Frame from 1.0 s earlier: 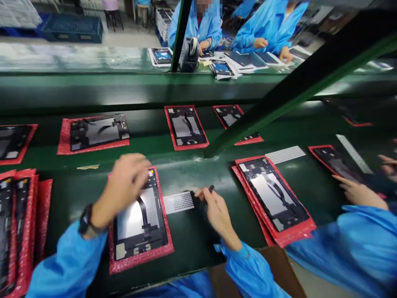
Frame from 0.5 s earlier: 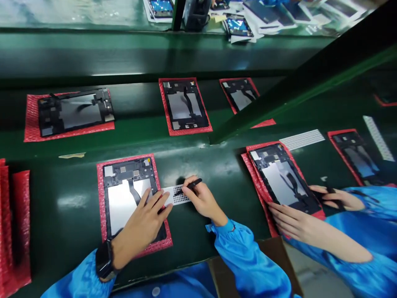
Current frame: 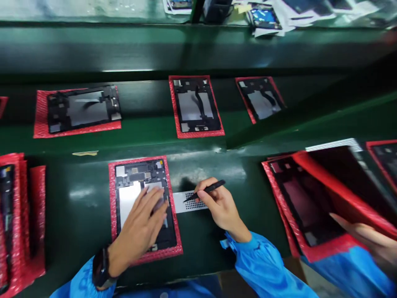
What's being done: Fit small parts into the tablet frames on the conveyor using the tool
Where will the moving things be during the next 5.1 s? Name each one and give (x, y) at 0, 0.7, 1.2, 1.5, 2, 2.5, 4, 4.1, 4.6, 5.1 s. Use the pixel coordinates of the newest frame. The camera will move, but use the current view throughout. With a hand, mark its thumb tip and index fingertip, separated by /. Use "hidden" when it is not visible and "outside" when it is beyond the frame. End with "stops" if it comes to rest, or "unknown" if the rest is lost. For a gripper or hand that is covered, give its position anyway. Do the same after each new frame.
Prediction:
black tweezers: (205, 190) (177, 157) (200, 155) (229, 180) (244, 176) (209, 163) (271, 169) (273, 175) (285, 176) (264, 140)
left hand: (160, 213)/(169, 201) (155, 181)/(160, 168) (164, 181)/(170, 167) (170, 179)/(176, 167) (178, 179)/(187, 164) (180, 190)/(192, 178) (205, 180)/(212, 169) (206, 180)/(214, 169) (216, 180)/(228, 168) (205, 172)/(209, 153)
right hand: (196, 187)/(197, 189) (170, 157)/(171, 160) (194, 156)/(193, 159) (227, 178)/(224, 182) (240, 175)/(237, 178) (205, 165)/(203, 168) (262, 167)/(258, 170) (269, 173)/(265, 178) (279, 173)/(273, 178) (259, 146)/(256, 151)

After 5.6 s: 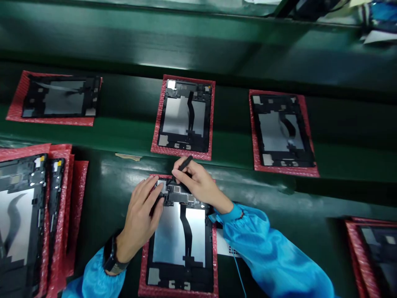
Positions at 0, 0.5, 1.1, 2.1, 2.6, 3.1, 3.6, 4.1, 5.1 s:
black tweezers: (181, 168) (194, 169) (221, 167) outside hidden outside outside (366, 292) (367, 283)
tablet frame on red bubble wrap: (180, 234) (180, 234) (180, 234) (212, 268) (204, 198) (193, 109) (189, 106) stops
tablet frame on red bubble wrap: (185, 116) (185, 116) (185, 116) (183, 108) (228, 214) (187, 208) stops
left hand: (160, 199)/(167, 184) (170, 201)/(178, 186) (181, 207)/(191, 190) (211, 215)/(195, 200) unknown
right hand: (173, 169)/(176, 174) (185, 171)/(187, 174) (218, 159)/(216, 170) (239, 75)/(228, 77) unknown

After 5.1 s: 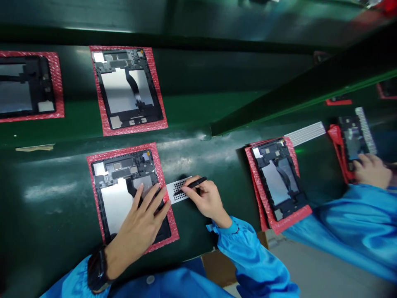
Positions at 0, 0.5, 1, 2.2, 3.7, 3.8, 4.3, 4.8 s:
black tweezers: (191, 185) (176, 159) (168, 150) (211, 172) (191, 155) (192, 155) (213, 153) (233, 167)
left hand: (161, 216)/(171, 202) (148, 192)/(154, 177) (144, 176)/(149, 162) (182, 201)/(190, 188) (171, 179)/(176, 167) (171, 179)/(177, 167) (174, 177)/(181, 165) (177, 176)/(185, 164)
right hand: (181, 186)/(184, 190) (167, 159)/(169, 162) (159, 150)/(161, 153) (204, 171)/(203, 174) (183, 156)/(182, 158) (184, 156)/(183, 158) (204, 155)/(203, 156) (228, 166)/(226, 171)

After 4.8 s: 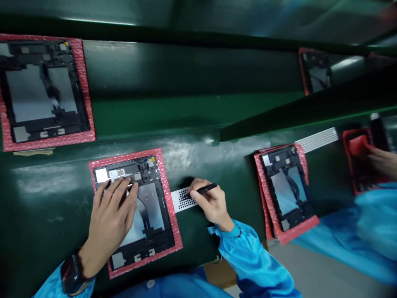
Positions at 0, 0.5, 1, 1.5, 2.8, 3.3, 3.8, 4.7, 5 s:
black tweezers: (199, 191) (208, 186) (139, 149) (145, 150) (85, 216) (28, 221) hidden hidden (149, 230)
tablet frame on red bubble wrap: (135, 212) (135, 212) (135, 212) (135, 212) (105, 226) (95, 227) (75, 229) (49, 102) (49, 102)
tablet frame on red bubble wrap: (42, 91) (42, 91) (42, 91) (42, 91) outside hidden hidden (100, 220) (104, 220)
left hand: (131, 199)/(139, 185) (129, 199)/(137, 183) (124, 186)/(128, 170) (131, 185)/(136, 168) outside unknown
right hand: (192, 190)/(192, 195) (200, 184)/(200, 187) (127, 154)/(133, 156) (136, 154)/(140, 156) (60, 232)/(93, 219) unknown

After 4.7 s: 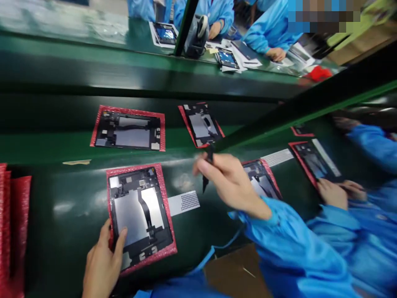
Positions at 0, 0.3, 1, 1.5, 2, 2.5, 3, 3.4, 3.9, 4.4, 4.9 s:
black tweezers: (207, 168) (204, 195) (204, 194) (195, 167) (186, 162) (192, 161) (223, 173) (221, 182) (223, 179) (184, 167) (179, 168)
tablet frame on red bubble wrap: (140, 215) (144, 214) (144, 209) (161, 212) stops
left hand: (124, 229)/(114, 219) (135, 224)/(125, 212) (145, 216)/(133, 205) (167, 192)/(172, 179) (171, 184)/(174, 173) (176, 181)/(180, 169) (179, 181)/(184, 170) (183, 180)/(189, 170) (181, 185)/(188, 173) (167, 193)/(172, 183) (165, 189)/(168, 180)
right hand: (186, 157)/(186, 172) (199, 195)/(198, 195) (197, 192)/(198, 197) (191, 168)/(191, 171) (182, 161)/(181, 163) (188, 160)/(186, 163) (217, 171)/(216, 176) (217, 182)/(216, 186) (218, 177)/(218, 181) (179, 167)/(180, 170) (173, 169)/(175, 172)

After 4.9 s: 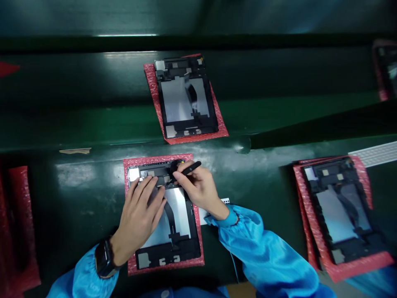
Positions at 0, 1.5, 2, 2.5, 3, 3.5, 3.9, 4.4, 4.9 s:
black tweezers: (185, 171) (204, 185) (194, 197) (209, 200) (205, 187) (206, 184) (209, 182) (215, 165) (207, 160)
left hand: (160, 200)/(166, 188) (170, 200)/(167, 192) (151, 198)/(155, 191) (155, 202)/(156, 198) (163, 200)/(162, 198) (167, 198)/(166, 196) (171, 198)/(170, 197) (160, 187)/(164, 179) (170, 186)/(178, 169)
right hand: (174, 173)/(177, 177) (197, 183)/(191, 184) (185, 195)/(179, 188) (193, 202)/(189, 193) (198, 184)/(193, 185) (198, 179)/(193, 182) (198, 179)/(196, 182) (204, 162)/(204, 168) (195, 160)/(196, 165)

